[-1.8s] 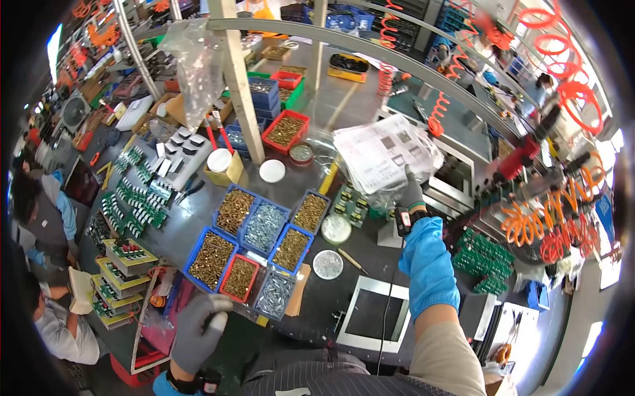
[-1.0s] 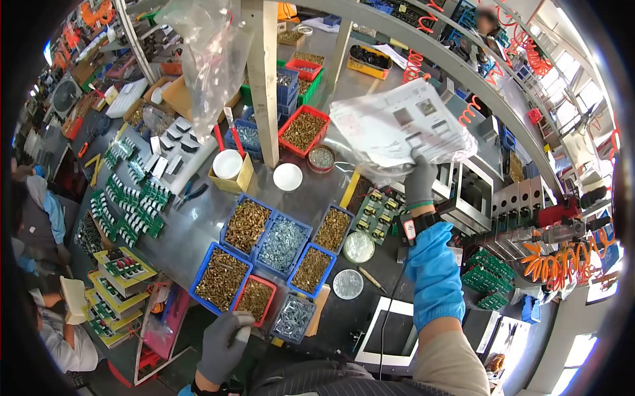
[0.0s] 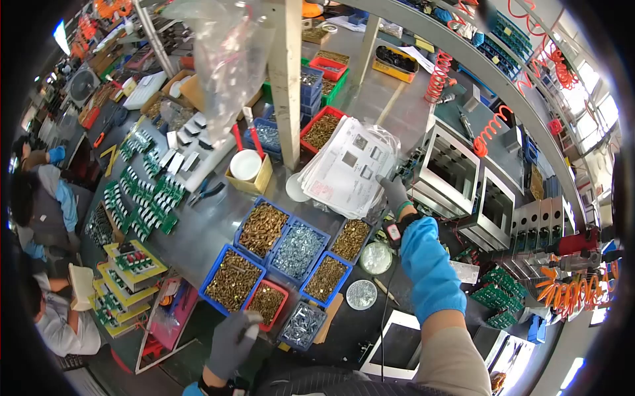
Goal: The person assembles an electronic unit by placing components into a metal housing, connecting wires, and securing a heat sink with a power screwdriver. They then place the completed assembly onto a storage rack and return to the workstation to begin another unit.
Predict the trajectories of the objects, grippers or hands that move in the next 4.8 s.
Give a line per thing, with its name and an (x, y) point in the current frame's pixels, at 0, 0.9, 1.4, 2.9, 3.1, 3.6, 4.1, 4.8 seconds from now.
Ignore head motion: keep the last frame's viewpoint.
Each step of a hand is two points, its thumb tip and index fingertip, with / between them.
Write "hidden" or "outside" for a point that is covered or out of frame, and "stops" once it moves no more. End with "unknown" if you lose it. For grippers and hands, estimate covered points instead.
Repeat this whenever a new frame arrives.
heat sink with yellow plate and circuit board: (117, 323) (117, 323) (108, 317) (127, 367) (134, 379) (252, 366) (400, 370) (401, 395)
left hand: (256, 328)/(259, 319) (167, 336)/(167, 328) (109, 329)/(103, 335) (125, 389)/(128, 384) outside outside/(222, 388) outside/(370, 387) outside
right hand: (379, 178)/(389, 179) (339, 233)/(340, 217) (330, 373)/(324, 357) (280, 383)/(279, 364) (288, 388)/(285, 368) outside/(339, 377) (424, 381)/(457, 374) outside

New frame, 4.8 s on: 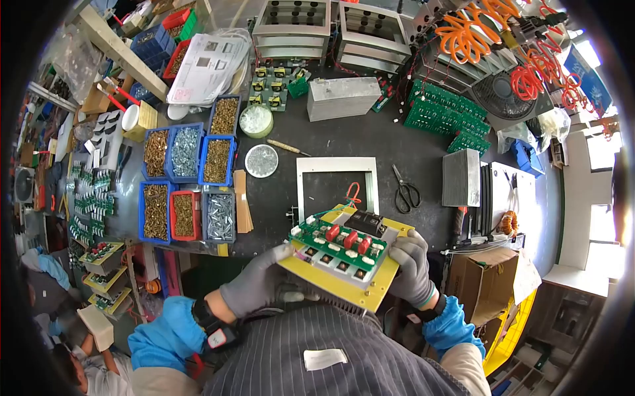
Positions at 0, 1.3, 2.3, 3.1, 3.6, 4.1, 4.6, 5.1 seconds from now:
heat sink with yellow plate and circuit board: (343, 252) (336, 252) (346, 248) (346, 214) (329, 205) (318, 204) stops
left hand: (290, 244)/(311, 255) (325, 208)/(331, 218) (305, 207)/(313, 213) (300, 215)/(309, 213) (281, 233)/(291, 233) (287, 233)/(297, 228) (296, 232)/(305, 225) (296, 238)/(306, 229)
right hand: (380, 262)/(393, 253) (366, 275)/(358, 265) (380, 266)/(370, 252) (382, 223)/(379, 187) (362, 199)/(353, 171) (351, 182)/(340, 171) (349, 179)/(337, 173) (345, 188)/(333, 169)

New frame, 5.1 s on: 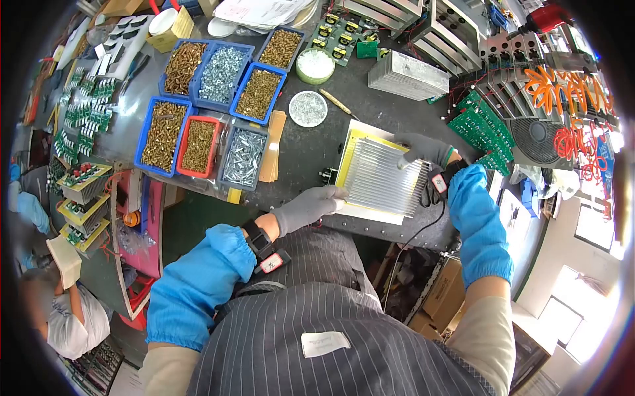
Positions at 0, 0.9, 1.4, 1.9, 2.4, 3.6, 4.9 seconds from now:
left hand: (338, 205)/(346, 198) (348, 207)/(347, 157) (355, 205)/(346, 158) (353, 205)/(346, 159) (353, 205)/(346, 158) (351, 204)/(347, 159) (341, 203)/(346, 159)
right hand: (400, 169)/(386, 144) (398, 221)/(420, 178) (398, 211)/(421, 172) (397, 210)/(420, 174) (396, 210)/(420, 174) (396, 209)/(421, 175) (403, 211)/(423, 174)

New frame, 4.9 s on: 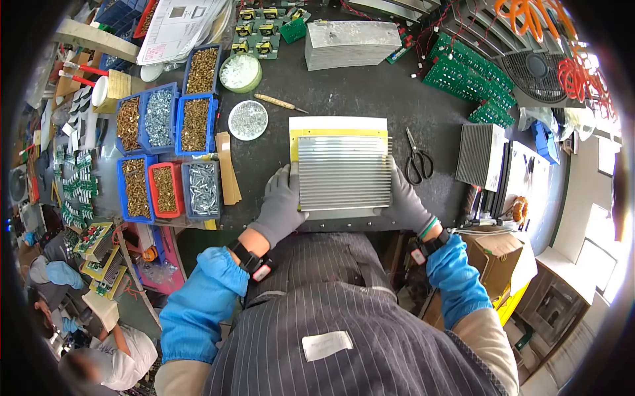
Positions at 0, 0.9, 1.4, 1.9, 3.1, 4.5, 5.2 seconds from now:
left hand: (304, 211)/(294, 165) (302, 206)/(294, 166) (302, 206)/(294, 165) (306, 206)/(307, 177) (258, 200)/(266, 179) (146, 156)/(147, 143) (175, 75)/(175, 58)
right hand: (376, 205)/(391, 156) (374, 200)/(389, 158) (373, 199)/(389, 158) (385, 191)/(384, 165) (460, 169)/(461, 145) unknown

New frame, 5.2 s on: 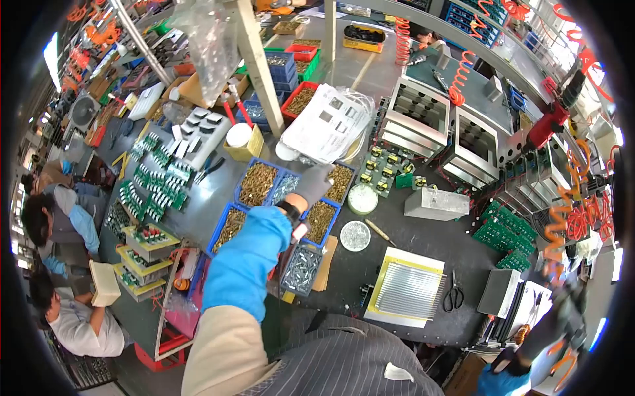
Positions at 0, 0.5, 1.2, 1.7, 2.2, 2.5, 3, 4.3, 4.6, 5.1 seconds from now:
pneumatic screwdriver with orange coiled hose: (570, 315) (544, 340) (553, 306) (548, 319) (548, 315) (529, 311) (518, 326) (495, 275) (487, 278) (484, 277)
small handful of brass screws: hidden hidden (336, 172) (334, 176) (365, 192) (419, 265) (427, 292) hidden hidden hidden
left hand: (330, 180)/(332, 167) (344, 181)/(342, 172) (338, 171)/(341, 168) (332, 169)/(338, 166) (360, 184)/(368, 189) (416, 256)/(420, 264) (424, 279)/(430, 290) (401, 283)/(404, 287) (403, 287)/(406, 291) (404, 288)/(407, 291)
right hand: (562, 308)/(568, 293) (537, 326)/(548, 324) (542, 286)/(555, 289) (540, 306)/(552, 298) (539, 306)/(551, 288) (514, 310)/(532, 288) (503, 325)/(522, 306) (480, 266)/(488, 258) (468, 269)/(478, 261) (465, 266)/(473, 260)

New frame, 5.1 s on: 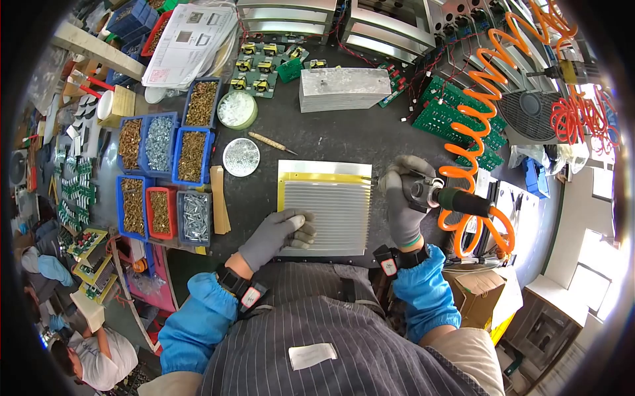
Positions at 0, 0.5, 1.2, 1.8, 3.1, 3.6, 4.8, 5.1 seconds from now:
pneumatic screwdriver with orange coiled hose: (425, 192) (415, 232) (354, 180) (314, 192) (319, 192) (291, 178) (281, 185) (278, 213)
small handful of brass screws: hidden (289, 211) hidden hidden (251, 216) hidden hidden hidden
left hand: (301, 218)/(311, 220) (277, 197)/(297, 208) (255, 201)/(266, 200) (247, 209)/(258, 209) (239, 211)/(256, 215) (236, 219)/(246, 211) (226, 240)/(240, 234) (230, 234)/(243, 233)
right hand: (388, 176)/(400, 166) (381, 225)/(410, 184) (309, 169)/(321, 137) (281, 182)/(280, 170) (295, 183)/(301, 149) (258, 177)/(262, 152) (250, 186)/(251, 171) (246, 208)/(251, 184)

